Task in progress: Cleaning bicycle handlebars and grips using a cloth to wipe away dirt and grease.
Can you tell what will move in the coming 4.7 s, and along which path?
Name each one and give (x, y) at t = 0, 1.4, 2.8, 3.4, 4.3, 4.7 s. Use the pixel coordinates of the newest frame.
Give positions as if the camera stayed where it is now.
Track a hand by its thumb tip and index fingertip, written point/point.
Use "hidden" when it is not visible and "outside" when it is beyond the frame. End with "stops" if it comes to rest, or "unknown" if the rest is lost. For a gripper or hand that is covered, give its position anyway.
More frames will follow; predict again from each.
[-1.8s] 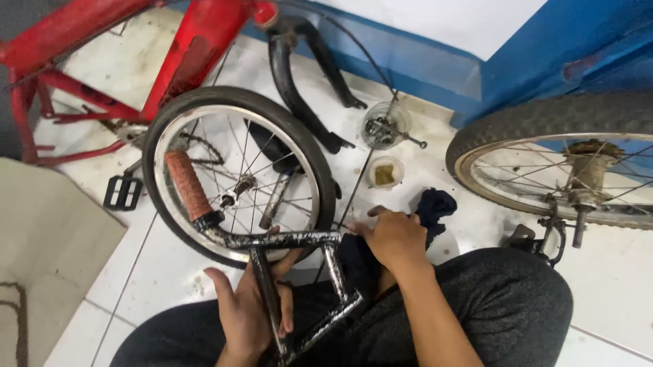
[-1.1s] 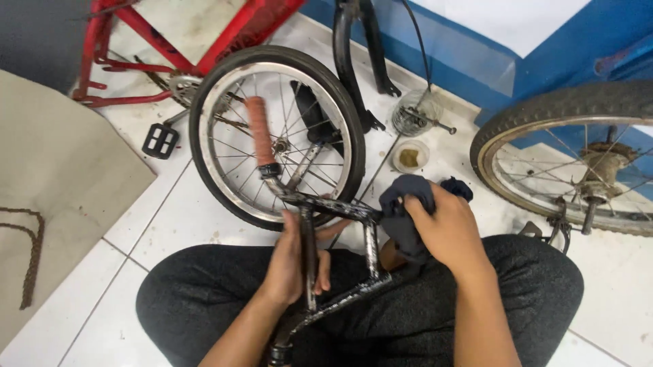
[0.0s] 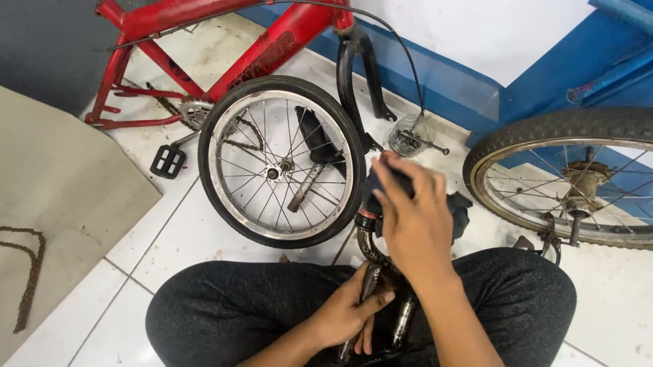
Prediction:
black bicycle handlebar with orange grips: (367, 287) (372, 280) (374, 289) (384, 292) (385, 292) (371, 286)
dark navy cloth: (391, 189) (386, 200) (408, 197) (433, 236) (427, 240) (382, 226)
left hand: (389, 297)/(386, 280) (387, 302)/(389, 267) (391, 305)/(387, 275) (398, 309)/(392, 291) (395, 314)/(393, 285) (386, 301)/(382, 281)
right hand: (381, 193)/(374, 160) (385, 232)/(360, 216) (403, 230)/(375, 202) (440, 249)/(424, 228) (435, 233)/(430, 212) (382, 233)/(374, 221)

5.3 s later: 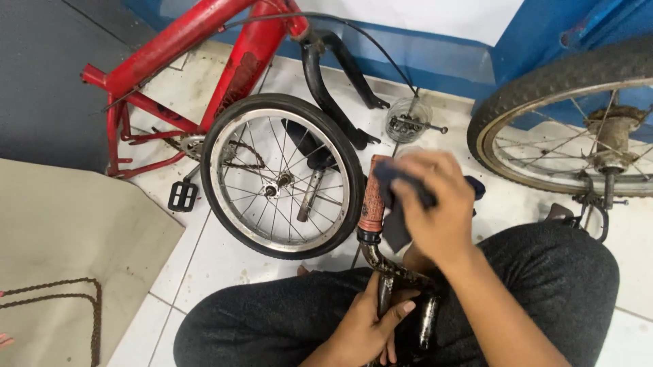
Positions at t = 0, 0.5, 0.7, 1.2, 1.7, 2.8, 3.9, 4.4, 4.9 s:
black bicycle handlebar with orange grips: (386, 296) (380, 295) (375, 293) (375, 292) (383, 296) (365, 299) (354, 325) (356, 319) (348, 322)
dark navy cloth: (400, 199) (399, 193) (386, 198) (388, 190) (381, 195) (361, 239) (340, 234) (368, 242) (348, 238)
left hand: (407, 310)/(395, 275) (404, 305)/(392, 283) (397, 302)/(386, 279) (398, 304)/(391, 277) (401, 307)/(394, 274) (381, 290)/(380, 266) (377, 285)/(377, 264) (364, 271)/(377, 264) (338, 264)/(383, 274)
right hand: (395, 187)/(394, 164) (395, 182)/(387, 164) (375, 193)/(369, 182) (381, 189)/(378, 172) (376, 195)/(361, 188) (365, 246)/(341, 233) (351, 246)/(334, 235) (366, 242)/(351, 223) (361, 266)/(342, 241)

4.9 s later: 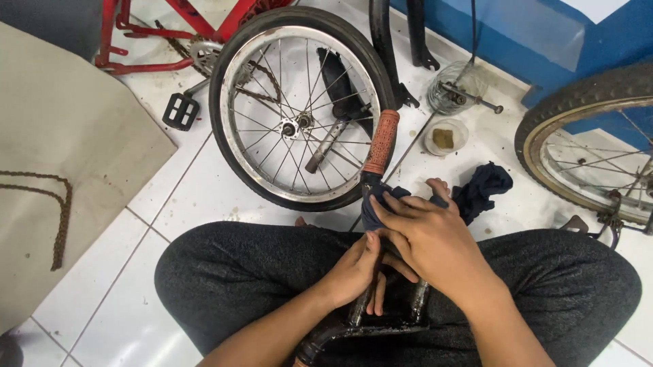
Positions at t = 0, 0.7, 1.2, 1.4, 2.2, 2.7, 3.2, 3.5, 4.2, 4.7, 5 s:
black bicycle handlebar with orange grips: (362, 291) (366, 288) (366, 284) (367, 279) (365, 282) (369, 277) (351, 273) (333, 257) (328, 256) (316, 247) (325, 255)
dark navy cloth: (382, 204) (398, 193) (403, 212) (404, 223) (404, 218) (384, 203) (379, 210) (391, 212) (361, 196) (380, 195) (372, 191)
left hand: (367, 228)/(404, 249) (362, 227)/(396, 249) (353, 226)/(399, 255) (349, 227)/(396, 221) (345, 224)/(403, 230) (354, 222)/(387, 285) (329, 217)/(379, 213) (316, 216)/(351, 209) (316, 211)/(330, 222) (302, 200)/(321, 223) (321, 209)/(346, 183)
right hand: (389, 236)/(374, 205) (372, 230)/(363, 201) (399, 255)/(383, 234) (407, 242)/(399, 222) (407, 252)/(391, 242) (384, 221)/(377, 204) (384, 233)/(372, 217) (403, 234)/(381, 223) (362, 219)/(345, 184) (382, 203)/(381, 187) (385, 206)/(367, 173)

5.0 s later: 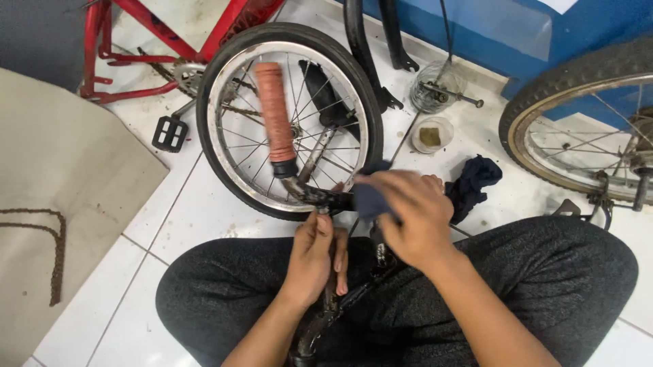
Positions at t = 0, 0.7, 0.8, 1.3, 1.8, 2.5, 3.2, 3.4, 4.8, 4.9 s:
black bicycle handlebar with orange grips: (330, 263) (325, 261) (337, 265) (317, 253) (330, 252) (341, 250) (336, 263) (340, 260) (323, 227) (322, 230)
dark navy cloth: (371, 197) (391, 201) (367, 202) (370, 206) (367, 197) (364, 217) (363, 263) (360, 234) (348, 247) (347, 265)
left hand: (322, 217)/(345, 190) (295, 206)/(341, 224) (317, 214)/(351, 227) (290, 203)/(334, 197) (282, 211)/(347, 197) (298, 202)/(361, 213) (339, 207)/(360, 207) (343, 199)/(361, 216) (312, 184)/(347, 183) (307, 183)/(339, 182)
right hand: (385, 210)/(365, 179) (394, 203)/(381, 182) (373, 217)/(344, 192) (379, 200)/(357, 182) (378, 213)/(345, 185) (369, 219)/(355, 191) (359, 268)/(339, 247) (359, 237)/(346, 213) (352, 271)/(320, 256) (351, 294)/(314, 277)

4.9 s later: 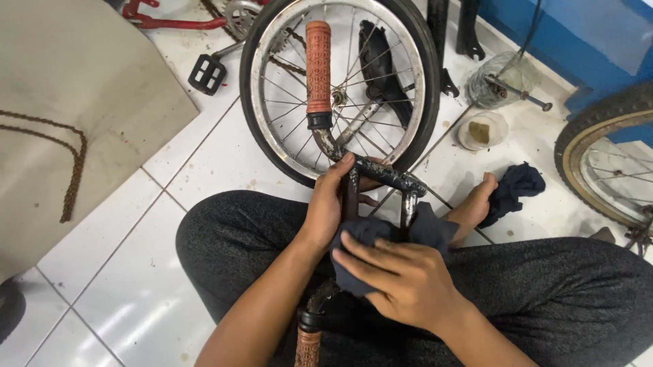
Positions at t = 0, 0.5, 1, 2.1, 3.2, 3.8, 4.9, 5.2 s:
black bicycle handlebar with orange grips: (351, 209) (340, 224) (335, 225) (337, 230) (328, 238) (336, 234) (332, 239) (341, 233)
dark navy cloth: (372, 250) (463, 210) (413, 222) (454, 219) (416, 241) (418, 242) (420, 245) (433, 222)
left hand: (347, 156)/(378, 163) (323, 152)/(368, 154) (313, 153)/(355, 145) (308, 157)/(362, 156) (298, 159)/(353, 162) (299, 158)/(370, 172) (298, 165)/(363, 180) (307, 166)/(365, 184)
right hand: (370, 280)/(338, 255) (459, 213)/(462, 180) (407, 241)/(395, 221) (451, 218)/(454, 182) (421, 239)/(405, 227) (424, 227)/(415, 222) (415, 249)/(392, 235) (432, 220)/(419, 208)

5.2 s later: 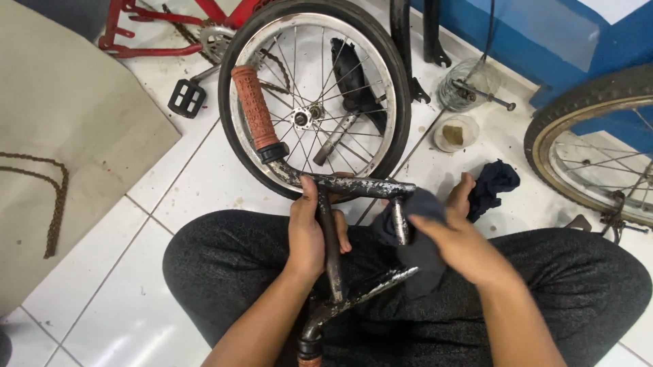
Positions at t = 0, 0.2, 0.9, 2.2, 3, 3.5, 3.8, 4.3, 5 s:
black bicycle handlebar with orange grips: (330, 245) (340, 249) (334, 241) (339, 247) (335, 248) (352, 234) (333, 225) (315, 208) (307, 201)
dark navy cloth: (418, 226) (405, 233) (449, 198) (394, 223) (413, 254) (436, 236) (403, 219) (449, 188) (376, 210)
left hand: (292, 182)/(350, 195) (307, 182)/(348, 214) (291, 175)/(349, 186) (302, 184)/(352, 203) (301, 176)/(363, 197) (307, 186)/(376, 190) (324, 182)/(355, 197) (301, 167)/(328, 180) (285, 161)/(316, 172)
right hand: (416, 224)/(405, 213) (396, 228)/(386, 212) (432, 162)/(457, 166) (387, 221)/(387, 221) (398, 239)/(390, 246) (413, 215)/(418, 239) (401, 194)/(389, 185) (421, 182)/(450, 158) (353, 229)/(356, 198)

